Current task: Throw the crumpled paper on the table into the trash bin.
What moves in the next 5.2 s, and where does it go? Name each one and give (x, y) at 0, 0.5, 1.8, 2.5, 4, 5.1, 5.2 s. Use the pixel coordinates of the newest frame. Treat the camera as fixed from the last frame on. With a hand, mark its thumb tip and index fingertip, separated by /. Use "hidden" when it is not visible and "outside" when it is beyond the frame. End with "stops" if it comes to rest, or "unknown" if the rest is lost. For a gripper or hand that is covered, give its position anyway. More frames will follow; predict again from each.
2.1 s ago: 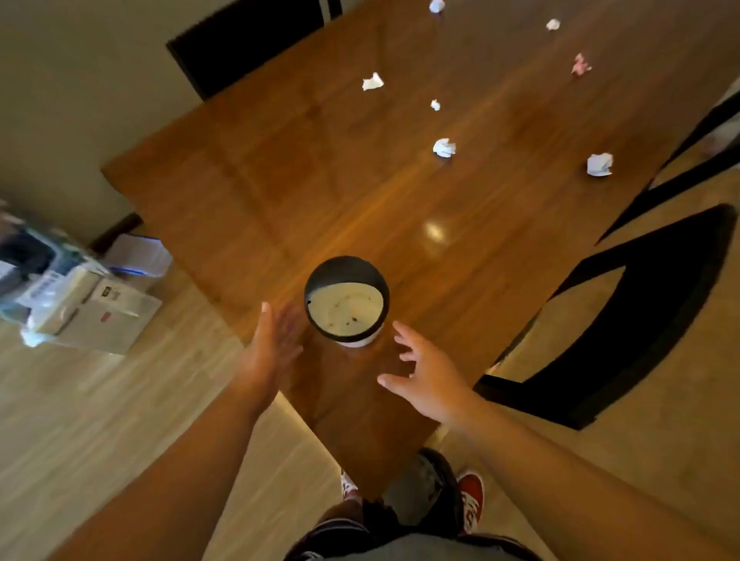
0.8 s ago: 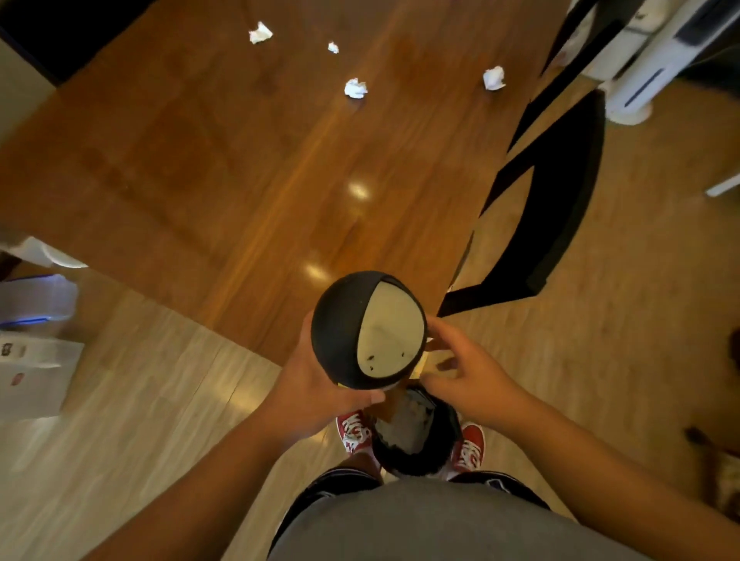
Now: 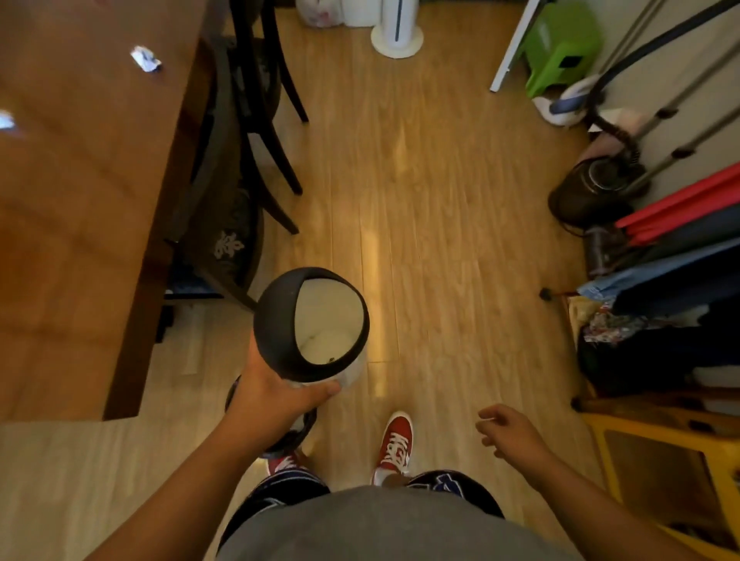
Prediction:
small white trash bin with black domed lid: (312, 329) (288, 267) outside (66, 4) (61, 5) outside outside
left hand: (339, 387)/(295, 316) (318, 316)/(273, 262) outside (130, 7)/(62, 56) outside/(57, 64) outside outside
right hand: (479, 425)/(477, 418) (443, 312)/(444, 310) (386, 61)/(383, 64) outside outside (4, 118)/outside (3, 124)/outside

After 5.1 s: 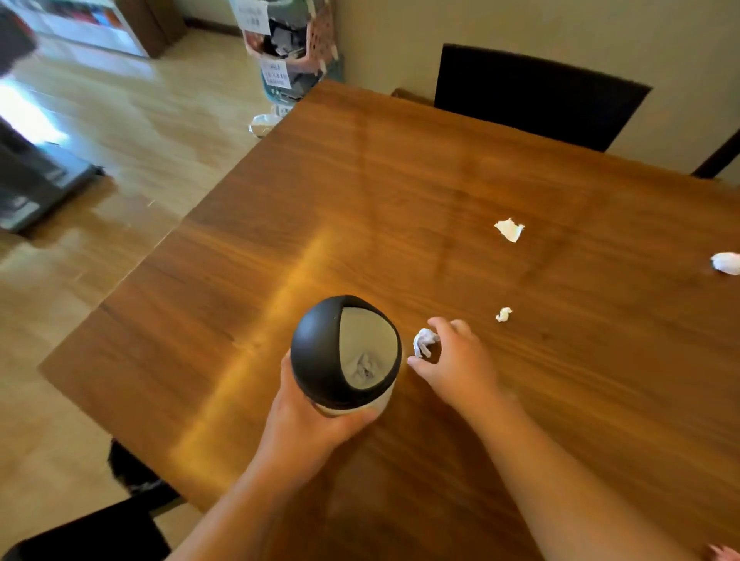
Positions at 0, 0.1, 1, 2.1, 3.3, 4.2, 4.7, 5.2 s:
small white trash bin with black domed lid: (346, 355) (351, 347) (346, 320) (394, 279) outside hidden hidden hidden
crumpled white paper ball: (424, 342) (424, 341) (469, 169) hidden hidden hidden hidden hidden
left hand: (380, 419)/(316, 336) (383, 406)/(323, 328) (376, 387)/(315, 295) (419, 337)/(364, 263) outside/(190, 485) unknown
right hand: (409, 355)/(427, 321) (408, 349)/(425, 318) (437, 204)/(487, 115) (501, 244)/(520, 210) outside outside unknown

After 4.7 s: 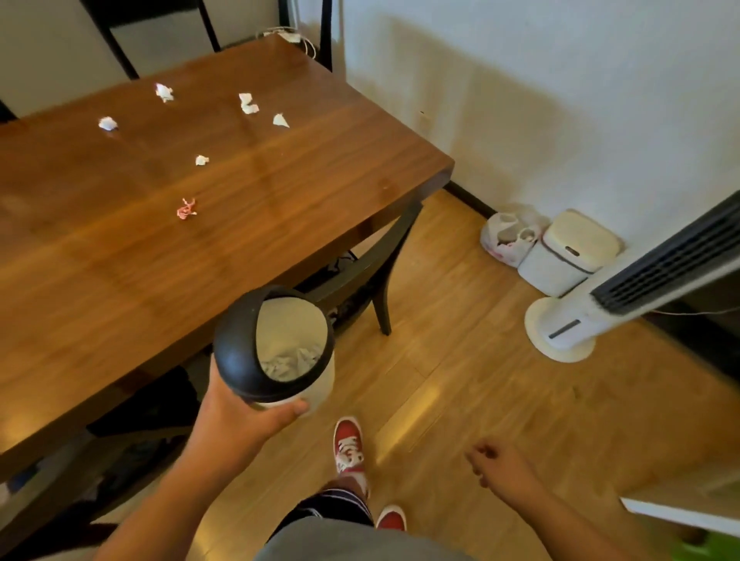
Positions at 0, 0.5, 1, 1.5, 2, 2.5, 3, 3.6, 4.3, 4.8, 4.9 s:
small white trash bin with black domed lid: (275, 349) (243, 197) (193, 191) (174, 225) (167, 218) (183, 218) (171, 187) (168, 168) (187, 172) (205, 150) (208, 142)
crumpled pink paper: (186, 208) (186, 208) (186, 208) (186, 208) (188, 218) (173, 65) (176, 185) (169, 166) (187, 170) (204, 147) (208, 139)
small crumpled white paper wad: (201, 160) (201, 160) (201, 160) (201, 160) (201, 160) (201, 160) (201, 160) (201, 160) (230, 165) (185, 15) (189, 80)
left hand: (314, 404)/(252, 327) (280, 228)/(233, 190) (233, 210)/(165, 195) (220, 207)/(154, 249) (208, 210)/(141, 235) (227, 220)/(152, 227) (219, 192)/(141, 193) (207, 170)/(146, 181) (227, 174)/(167, 180) (246, 159)/(182, 153) (250, 150)/(187, 144)
right hand: (466, 453)/(471, 464) (413, 238)/(413, 238) (285, 172)/(288, 166) (188, 205)/(189, 189) (187, 217)/(186, 217) (164, 70)/(158, 62) (180, 127)/(141, 94) (207, 152)/(201, 143) (227, 166)/(226, 167) (184, 22)/(176, 13) (191, 85)/(176, 70)

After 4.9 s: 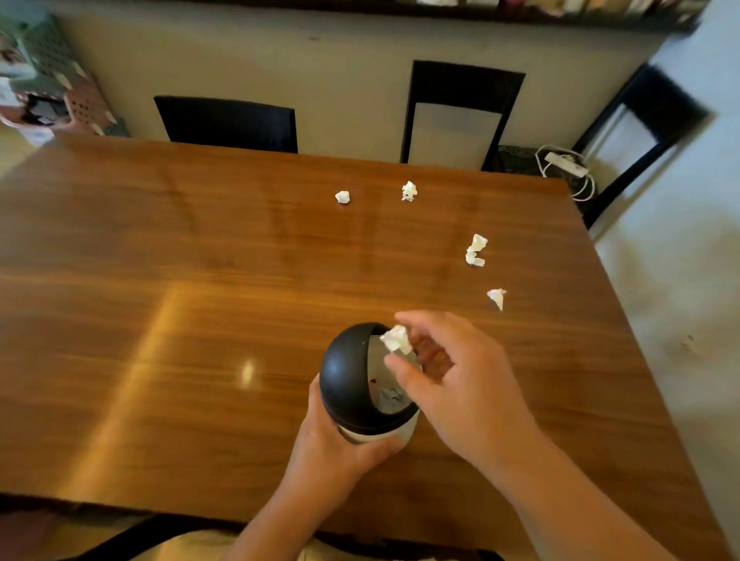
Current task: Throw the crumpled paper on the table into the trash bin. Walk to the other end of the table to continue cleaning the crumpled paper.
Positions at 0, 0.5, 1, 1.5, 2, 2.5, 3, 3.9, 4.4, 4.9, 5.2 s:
small white trash bin with black domed lid: (370, 382) (440, 335) (477, 302) (463, 336) (453, 411) outside outside outside outside outside outside
crumpled pink paper: (373, 381) hidden hidden hidden hidden outside outside outside outside outside outside
triangular crumpled white paper: (497, 298) (497, 298) (497, 297) (514, 326) (497, 405) hidden hidden hidden hidden hidden hidden
left hand: (409, 446)/(349, 359) (475, 394)/(414, 320) (509, 343)/(448, 291) (500, 382)/(434, 322) (496, 500)/(425, 379) outside/(490, 506) outside outside outside outside outside/(737, 332)
right hand: (390, 353)/(391, 313) (517, 317)/(519, 312) (492, 302)/(498, 277) (506, 326)/(505, 324) (490, 411)/(486, 362) outside outside outside outside outside outside

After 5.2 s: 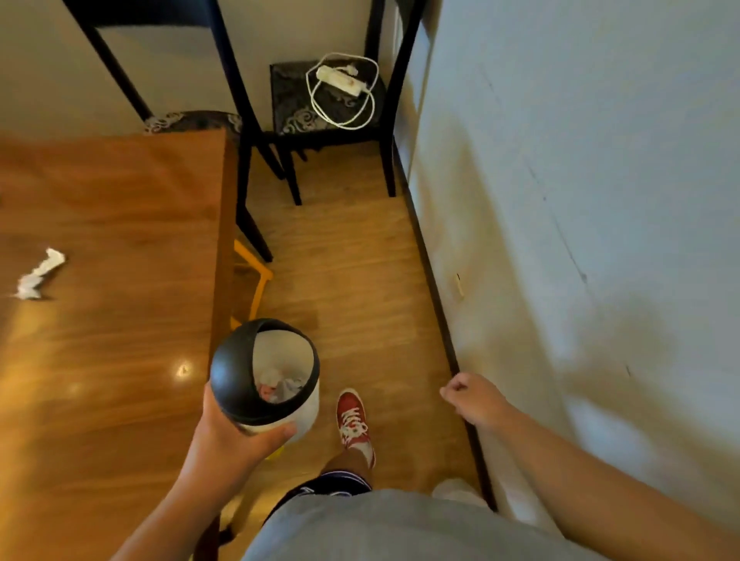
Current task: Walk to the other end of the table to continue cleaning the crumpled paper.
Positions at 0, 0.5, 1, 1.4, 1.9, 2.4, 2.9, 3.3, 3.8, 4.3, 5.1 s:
small white trash bin with black domed lid: (266, 377) (310, 215) (245, 156) (112, 195) (31, 283) (16, 294) (27, 300) outside outside outside outside
crumpled pink paper: (267, 392) (213, 321) (160, 253) (121, 200) (43, 284) hidden hidden hidden hidden hidden hidden
long twisted white paper: (39, 274) (39, 274) (39, 274) (39, 274) (39, 274) (28, 294) (64, 272) outside hidden hidden hidden
left hand: (305, 435)/(243, 359) (331, 260)/(288, 203) (288, 184)/(222, 151) (168, 201)/(78, 203) (83, 247)/(12, 312) (56, 241)/outside (74, 250)/(17, 327) (47, 227)/outside (9, 216)/outside outside outside
right hand: (439, 387)/(445, 398) (481, 322)/(484, 330) (402, 202)/(408, 205) (248, 169)/(250, 168) (87, 221)/(96, 222) outside/(8, 269) (43, 270)/(44, 273) outside outside outside outside

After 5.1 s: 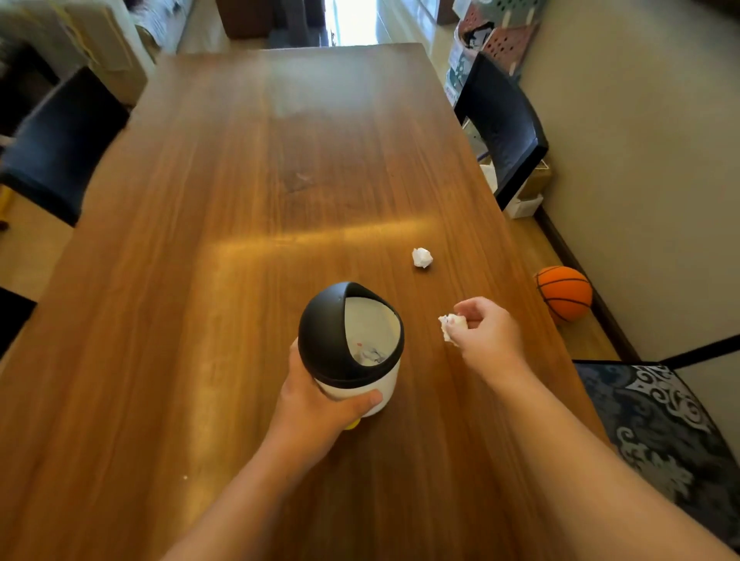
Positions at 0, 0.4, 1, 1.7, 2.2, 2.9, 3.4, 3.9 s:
small white trash bin with black domed lid: (351, 341) (275, 343) (305, 309) (315, 311) (194, 508) outside outside outside
ragged crumpled white paper: (452, 327) (432, 182) hidden hidden hidden hidden hidden hidden
round white paper wad: (422, 258) (422, 258) (422, 258) (417, 279) (359, 439) hidden hidden hidden
left hand: (383, 401)/(322, 321) (299, 414)/(253, 318) (328, 368)/(279, 288) (347, 365)/(289, 293) outside/(170, 466) outside outside outside
right hand: (450, 317)/(454, 306) (405, 172)/(445, 147) (402, 282)/(413, 270) (414, 284)/(417, 274) (347, 453)/(348, 421) outside outside outside

